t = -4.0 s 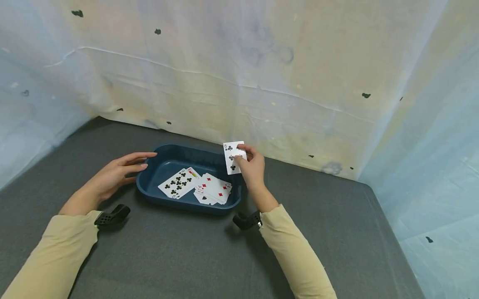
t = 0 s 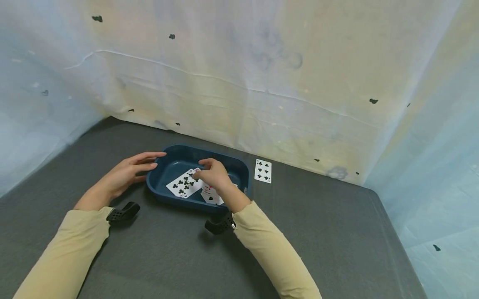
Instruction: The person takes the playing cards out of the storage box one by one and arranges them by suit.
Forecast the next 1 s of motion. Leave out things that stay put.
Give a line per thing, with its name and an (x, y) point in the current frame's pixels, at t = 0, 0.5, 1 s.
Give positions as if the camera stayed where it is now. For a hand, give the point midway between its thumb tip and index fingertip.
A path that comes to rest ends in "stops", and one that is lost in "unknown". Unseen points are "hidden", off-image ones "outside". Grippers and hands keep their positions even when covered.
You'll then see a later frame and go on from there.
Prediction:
right hand: (191, 169) (184, 183) (190, 176)

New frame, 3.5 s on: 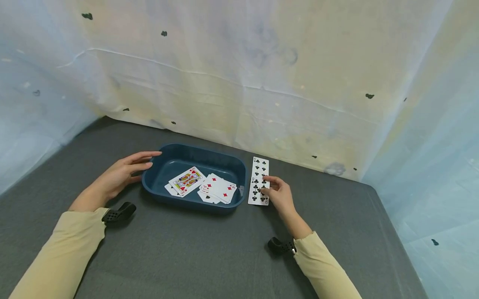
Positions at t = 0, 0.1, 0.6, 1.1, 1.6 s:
right hand: (259, 185) (259, 186) (257, 188) (241, 163) (208, 173)

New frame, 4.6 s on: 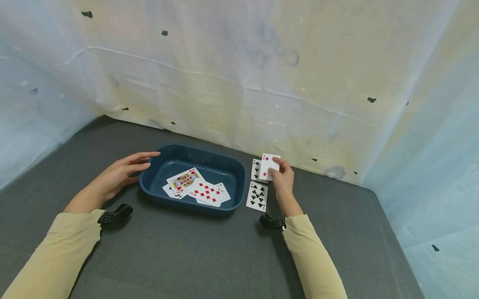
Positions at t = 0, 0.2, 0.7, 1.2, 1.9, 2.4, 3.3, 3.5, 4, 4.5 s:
four of diamonds card: (269, 167) (274, 171) (278, 175) stops
ten of diamonds card: (206, 193) (206, 193) (206, 193) (206, 193) (206, 193) (206, 193) (205, 193) (203, 192) (205, 190) (207, 180)
right hand: (269, 165) (274, 169) (280, 174) (279, 177) (253, 161) (220, 160) (197, 188) (199, 192) (203, 189) (207, 170)

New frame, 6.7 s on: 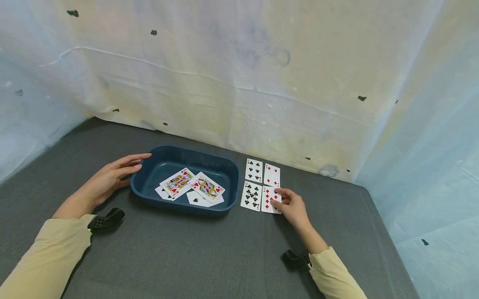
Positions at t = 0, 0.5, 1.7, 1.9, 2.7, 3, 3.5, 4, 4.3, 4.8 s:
queen of hearts card: (207, 186) (207, 186) (207, 186) (207, 186) (205, 187) (208, 180) (198, 190) (190, 195) (189, 194) (169, 190)
nine of diamonds card: hidden hidden hidden hidden hidden hidden (206, 178) (203, 184) (202, 185) (199, 187)
right hand: (271, 197) (269, 200) (211, 165) (201, 167) (200, 186) (208, 178) (205, 182) (200, 187) (198, 190) (198, 178)

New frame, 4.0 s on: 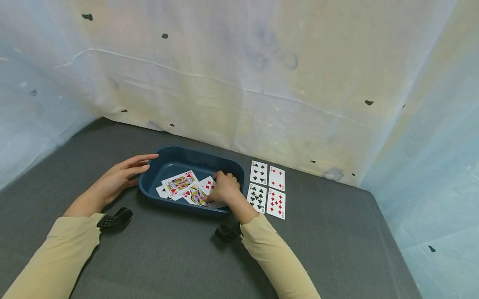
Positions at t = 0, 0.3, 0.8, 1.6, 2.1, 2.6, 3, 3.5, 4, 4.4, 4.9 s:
queen of hearts card: (197, 195) (195, 195) (177, 190) stops
nine of diamonds card: (208, 185) (207, 186) (205, 188) (228, 178) (257, 198) (277, 218) (279, 227) (276, 233) (276, 235) stops
right hand: (205, 188) (204, 191) (204, 179) (231, 169) (255, 195) (275, 214) (276, 222) (272, 231) (271, 232) (263, 211) (230, 181)

